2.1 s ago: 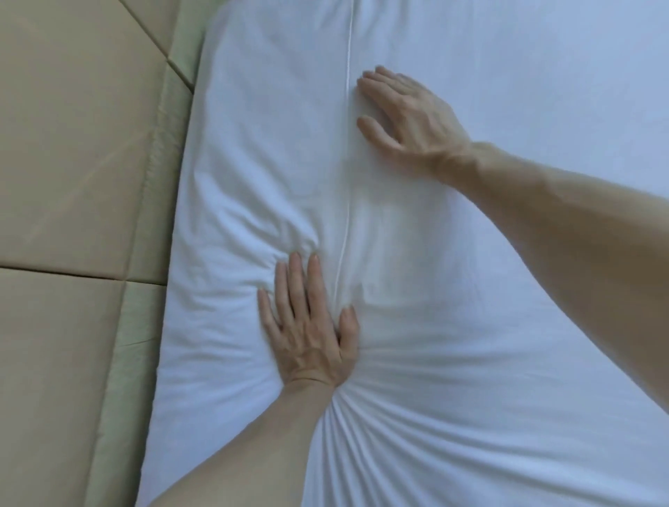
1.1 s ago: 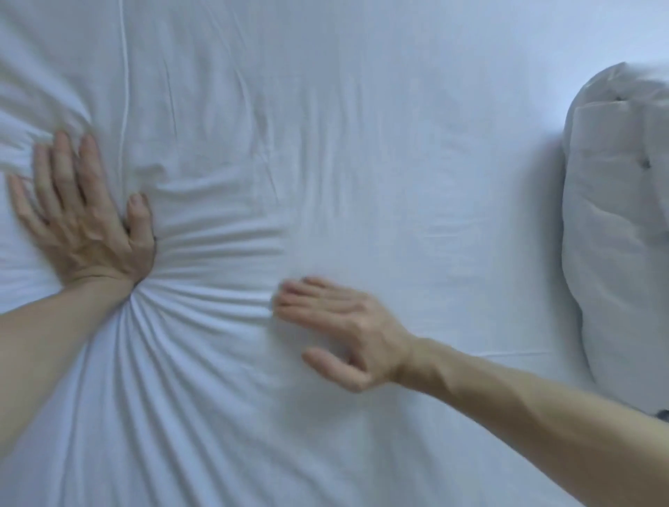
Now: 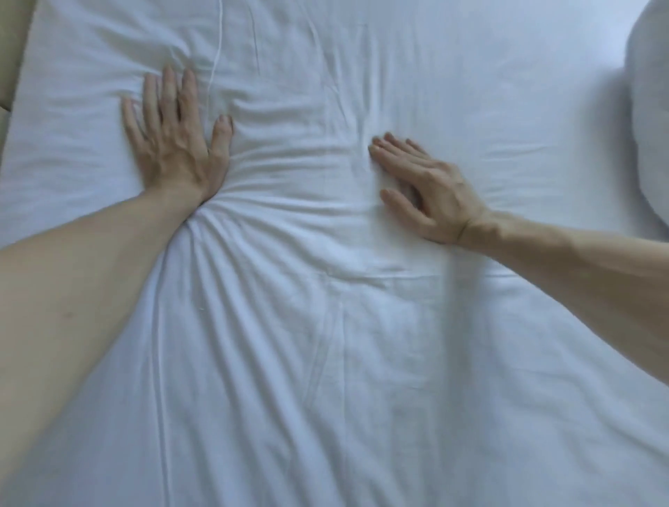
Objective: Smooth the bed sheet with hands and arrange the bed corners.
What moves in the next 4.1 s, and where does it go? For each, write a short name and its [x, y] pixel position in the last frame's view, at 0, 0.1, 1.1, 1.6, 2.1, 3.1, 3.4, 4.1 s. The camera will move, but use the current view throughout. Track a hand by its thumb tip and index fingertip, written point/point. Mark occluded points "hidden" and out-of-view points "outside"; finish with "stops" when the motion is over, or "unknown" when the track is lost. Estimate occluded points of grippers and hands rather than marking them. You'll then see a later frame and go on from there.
white bed sheet: [345, 251] [349, 269] [403, 404] [461, 458] [499, 438] [533, 418] [523, 480] [446, 462]
left hand: [224, 118]/[186, 72] [220, 118]/[183, 73] [305, 289]/[291, 227] [377, 381]/[365, 313] [374, 372]/[363, 311] stops
right hand: [385, 186]/[379, 145] [359, 269]/[344, 228] [469, 338]/[446, 291] [578, 387]/[545, 324] outside outside/[524, 458] [586, 476]/[548, 413] [481, 412]/[460, 360]

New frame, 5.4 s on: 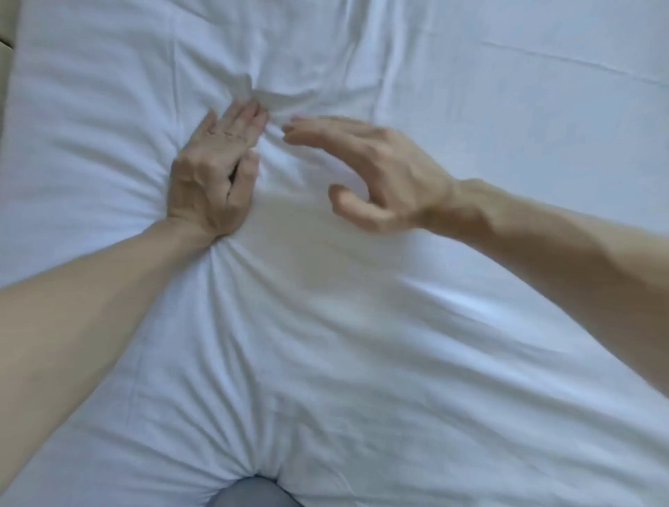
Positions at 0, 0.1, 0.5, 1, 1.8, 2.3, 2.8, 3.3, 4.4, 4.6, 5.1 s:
white bed sheet: [355, 251] [342, 245] [334, 236] [336, 303] [344, 367] [364, 386] [354, 402] [436, 426] [436, 460] [407, 460] outside
left hand: [250, 147]/[260, 110] [251, 145]/[258, 107] [246, 145]/[257, 107] [247, 148]/[259, 114] [164, 302]/[199, 262] [342, 402]/[355, 344] [160, 325]/[161, 272] [424, 492]/[425, 413] [120, 501]/[140, 434] [154, 456]/[143, 396] outside
right hand: [329, 188]/[304, 140] [314, 150]/[287, 96] [332, 334]/[276, 288] [287, 264]/[270, 239] [407, 353]/[371, 300] [484, 400]/[447, 343] [357, 460]/[338, 384] [514, 444]/[526, 377] outside/[366, 450] outside/[513, 452] [457, 502]/[478, 438]

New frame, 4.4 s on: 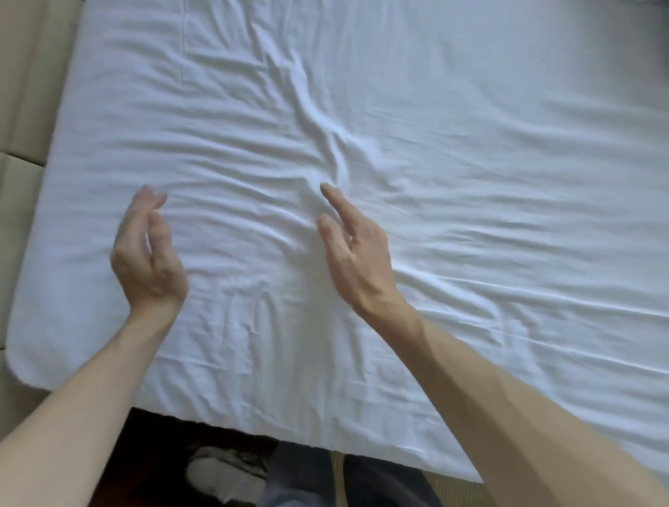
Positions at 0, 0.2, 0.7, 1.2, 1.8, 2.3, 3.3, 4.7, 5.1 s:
white bed sheet: [376, 199] [360, 220] [312, 242] [291, 230] [375, 246] [476, 267] [388, 267] [362, 294] [397, 309]
left hand: [148, 212]/[161, 193] [171, 233]/[164, 211] [233, 229]/[269, 217] [187, 240]/[187, 221] [176, 288]/[176, 263] [393, 287]/[371, 258] [366, 286]/[351, 256] [240, 329]/[240, 295] [322, 374]/[290, 339]
right hand: [324, 219]/[321, 186] [431, 219]/[434, 185] [397, 235]/[417, 208] [367, 243]/[374, 207] [383, 277]/[406, 243] [665, 321]/outside [513, 291]/[527, 257] [427, 355]/[446, 315] [524, 366]/[523, 318]

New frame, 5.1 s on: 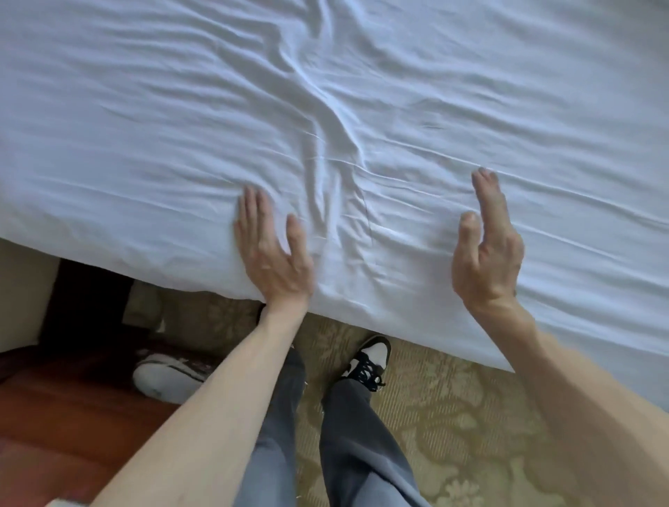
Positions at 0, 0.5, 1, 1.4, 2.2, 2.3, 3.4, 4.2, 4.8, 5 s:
white bed sheet: [366, 152] [404, 176] [368, 165] [350, 155] [318, 165] [318, 166] [352, 158] [304, 145] [330, 152] [330, 152]
left hand: [285, 212]/[256, 190] [323, 216]/[316, 187] [205, 184]/[178, 172] [315, 176]/[329, 162] [187, 160]/[192, 144] [183, 154]/[190, 139] [263, 154]/[265, 140] [205, 139]/[211, 137] [290, 209]/[261, 207] [278, 199]/[261, 211]
right hand: [475, 211]/[481, 175] [450, 246]/[473, 216] [456, 219]/[463, 188] [351, 217]/[361, 185] [246, 212]/[288, 169] [245, 216]/[284, 171] [333, 210]/[389, 175] [275, 216]/[268, 181] [332, 216]/[351, 229] [340, 214]/[358, 233]

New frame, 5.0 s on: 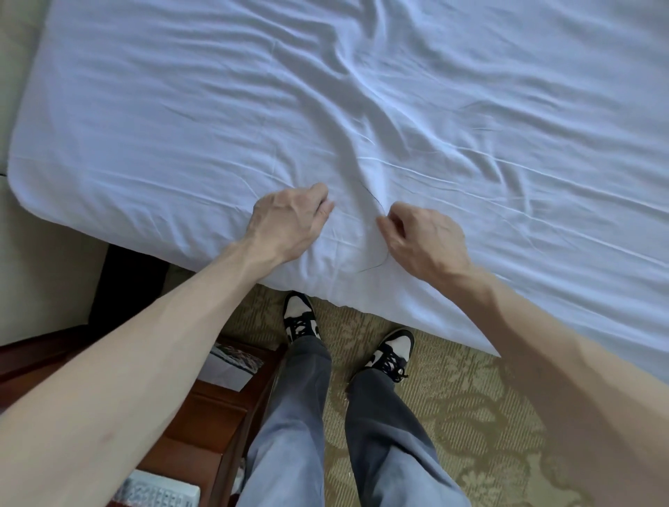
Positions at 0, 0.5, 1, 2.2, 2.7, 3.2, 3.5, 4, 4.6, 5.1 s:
dark hair strand: [384, 216] [384, 216] [384, 216] [331, 269] [340, 277] [337, 267] hidden hidden hidden hidden
left hand: [329, 198]/[311, 209] [302, 219]/[292, 244] [317, 272]/[298, 288] [297, 242]/[297, 268] [352, 255]/[308, 264] [310, 246]/[307, 277] [235, 282]/[234, 316] outside outside outside
right hand: [388, 214]/[405, 233] [399, 213]/[413, 231] [391, 232]/[397, 242] [369, 252]/[356, 250] [370, 252]/[361, 250] [371, 253]/[359, 250] [337, 272]/[325, 267] [173, 443]/[165, 440] outside outside

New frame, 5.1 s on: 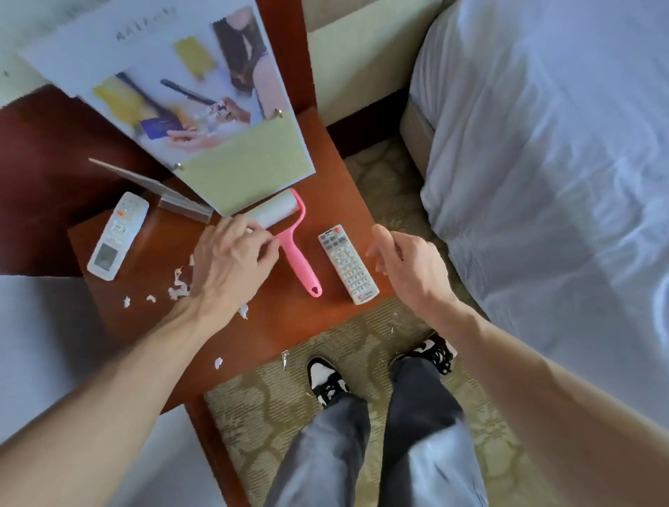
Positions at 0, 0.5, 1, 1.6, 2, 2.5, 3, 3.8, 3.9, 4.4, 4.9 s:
white bed sheet: [570, 178] [570, 178] [570, 178] outside outside outside outside outside outside outside outside
left hand: [268, 237]/[264, 238] [529, 182]/[522, 150] outside [622, 127]/[611, 108] [603, 161]/[611, 146] [629, 148]/[619, 145] [632, 188]/outside [601, 148]/[597, 153] [610, 141]/[598, 153] [566, 171]/[569, 174] [571, 186]/[561, 188]
right hand: [381, 226]/[375, 263] outside/[667, 213] outside outside [652, 181]/[649, 201] [636, 198]/[658, 205] [619, 264]/[627, 218] [609, 226]/[619, 232] [600, 234]/[596, 244] [599, 249]/[608, 243] [610, 240]/[625, 244]

